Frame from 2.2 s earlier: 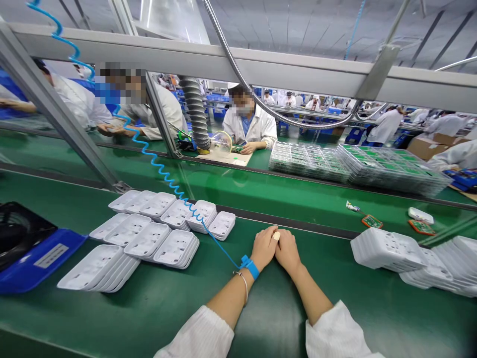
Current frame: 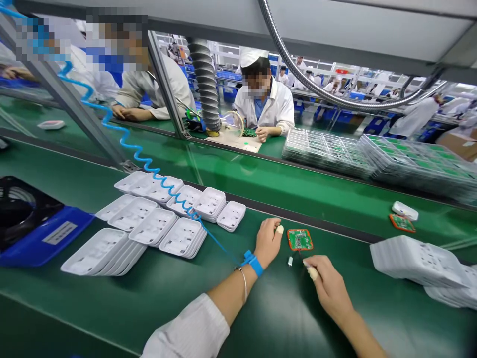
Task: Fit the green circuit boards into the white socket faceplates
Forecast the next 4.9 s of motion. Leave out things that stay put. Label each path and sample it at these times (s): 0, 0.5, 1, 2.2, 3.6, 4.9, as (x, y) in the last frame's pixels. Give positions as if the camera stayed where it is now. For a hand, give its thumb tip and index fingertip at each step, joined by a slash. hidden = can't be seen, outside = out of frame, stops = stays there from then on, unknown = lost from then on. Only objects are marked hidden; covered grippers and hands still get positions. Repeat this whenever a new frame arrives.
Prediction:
green circuit board with orange rim and wired parts: (300, 240) (313, 250) hidden (283, 319) (263, 281) (267, 295)
left hand: (279, 227)/(282, 223) (293, 268)/(304, 269) (307, 245)/(313, 247) (290, 269)/(286, 268) (293, 280)/(295, 285) (277, 262)/(279, 264)
right hand: (314, 270)/(305, 263) (325, 261)/(319, 256) (333, 263)/(326, 254) (312, 280)/(306, 275) (307, 284)/(299, 285) (290, 265)/(284, 267)

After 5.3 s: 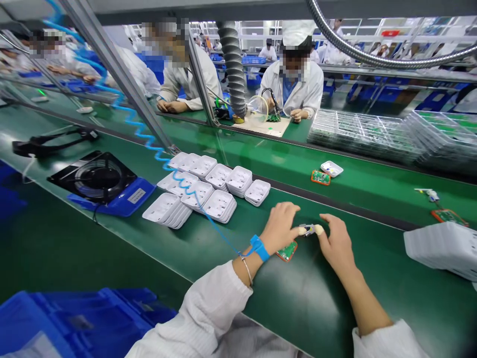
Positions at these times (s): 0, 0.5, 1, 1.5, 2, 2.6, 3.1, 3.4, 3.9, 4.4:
green circuit board with orange rim and wired parts: (287, 250) (294, 250) (319, 259) (318, 261) (316, 263) (320, 257) (320, 257) (320, 257) (326, 251) (334, 245)
white socket faceplate: (257, 191) (281, 202) (291, 223) (303, 234) (301, 239) (298, 237) (298, 229) (297, 232) (299, 238) (299, 237)
green circuit board with orange rim and wired parts: (449, 217) (449, 217) (449, 217) (449, 217) (449, 217) (364, 192) (347, 196) (343, 213) stops
left hand: (301, 225)/(299, 211) (287, 214)/(286, 213) (283, 214)/(283, 214) (299, 231)/(306, 218) (302, 228)/(303, 224) (295, 229)/(303, 225) (296, 219)/(301, 222) (297, 217)/(301, 223) (297, 222)/(304, 225) (298, 224)/(304, 222)
right hand: (318, 228)/(317, 220) (306, 231)/(308, 226) (316, 233)/(314, 230) (319, 233)/(310, 226) (312, 233)/(308, 226) (353, 196)/(360, 193) (349, 198)/(356, 197) (319, 229)/(318, 224) (305, 236)/(304, 239) (305, 236)/(303, 238)

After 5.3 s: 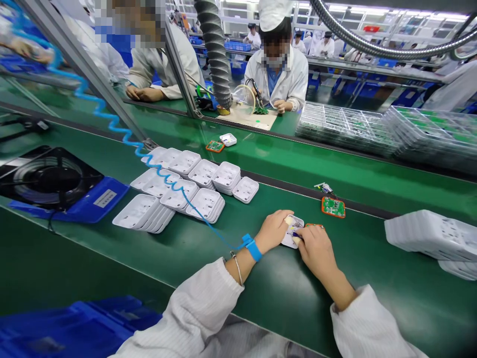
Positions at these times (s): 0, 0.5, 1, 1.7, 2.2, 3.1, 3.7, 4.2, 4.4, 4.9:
green circuit board with orange rim and wired parts: (318, 252) (313, 262) (292, 167) stops
white socket faceplate: (293, 232) (295, 232) (305, 160) stops
green circuit board with orange rim and wired parts: (333, 207) (333, 207) (333, 207) (305, 262) (302, 262) (294, 270) (291, 254) (313, 259) (313, 262) (310, 258)
white socket faceplate: (245, 189) (245, 189) (245, 189) (245, 189) (245, 189) (245, 189) (248, 185) (289, 221) (286, 225) (299, 232)
left hand: (287, 219)/(295, 214) (293, 219)/(302, 219) (280, 209)/(282, 202) (294, 225)/(293, 226) (304, 238)/(306, 237) (301, 240)/(304, 243) (252, 193)/(251, 191) (286, 221)/(286, 219) (278, 216)/(278, 216) (289, 228)/(300, 215)
right hand: (299, 238)/(297, 237) (298, 237)/(296, 226) (321, 175)/(326, 171) (327, 227)/(326, 221) (325, 240)/(317, 238) (312, 242)/(306, 244) (303, 231)/(313, 237) (315, 230)/(318, 231) (309, 233)/(310, 229) (315, 233)/(307, 226)

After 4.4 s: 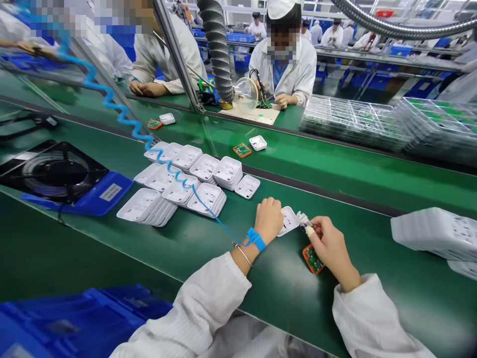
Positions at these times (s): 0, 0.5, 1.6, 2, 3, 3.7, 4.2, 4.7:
green circuit board with orange rim and wired parts: (313, 259) (311, 254) hidden hidden hidden hidden (304, 254) (316, 160)
white socket faceplate: (287, 221) (301, 229) (301, 228) (302, 231) (303, 229) (298, 233) (278, 219) (325, 154)
left hand: (279, 211)/(279, 212) (290, 224)/(301, 211) (295, 216)/(300, 217) (297, 219)/(301, 217) (292, 219)/(297, 211) (295, 221)/(305, 215) (287, 210)/(296, 207) (285, 211)/(288, 204)
right hand: (310, 229)/(311, 225) (315, 230)/(308, 222) (300, 232)/(298, 233) (306, 230)/(301, 231) (302, 232)/(300, 229) (300, 235)/(298, 218) (295, 228)/(294, 218) (330, 167)/(335, 162)

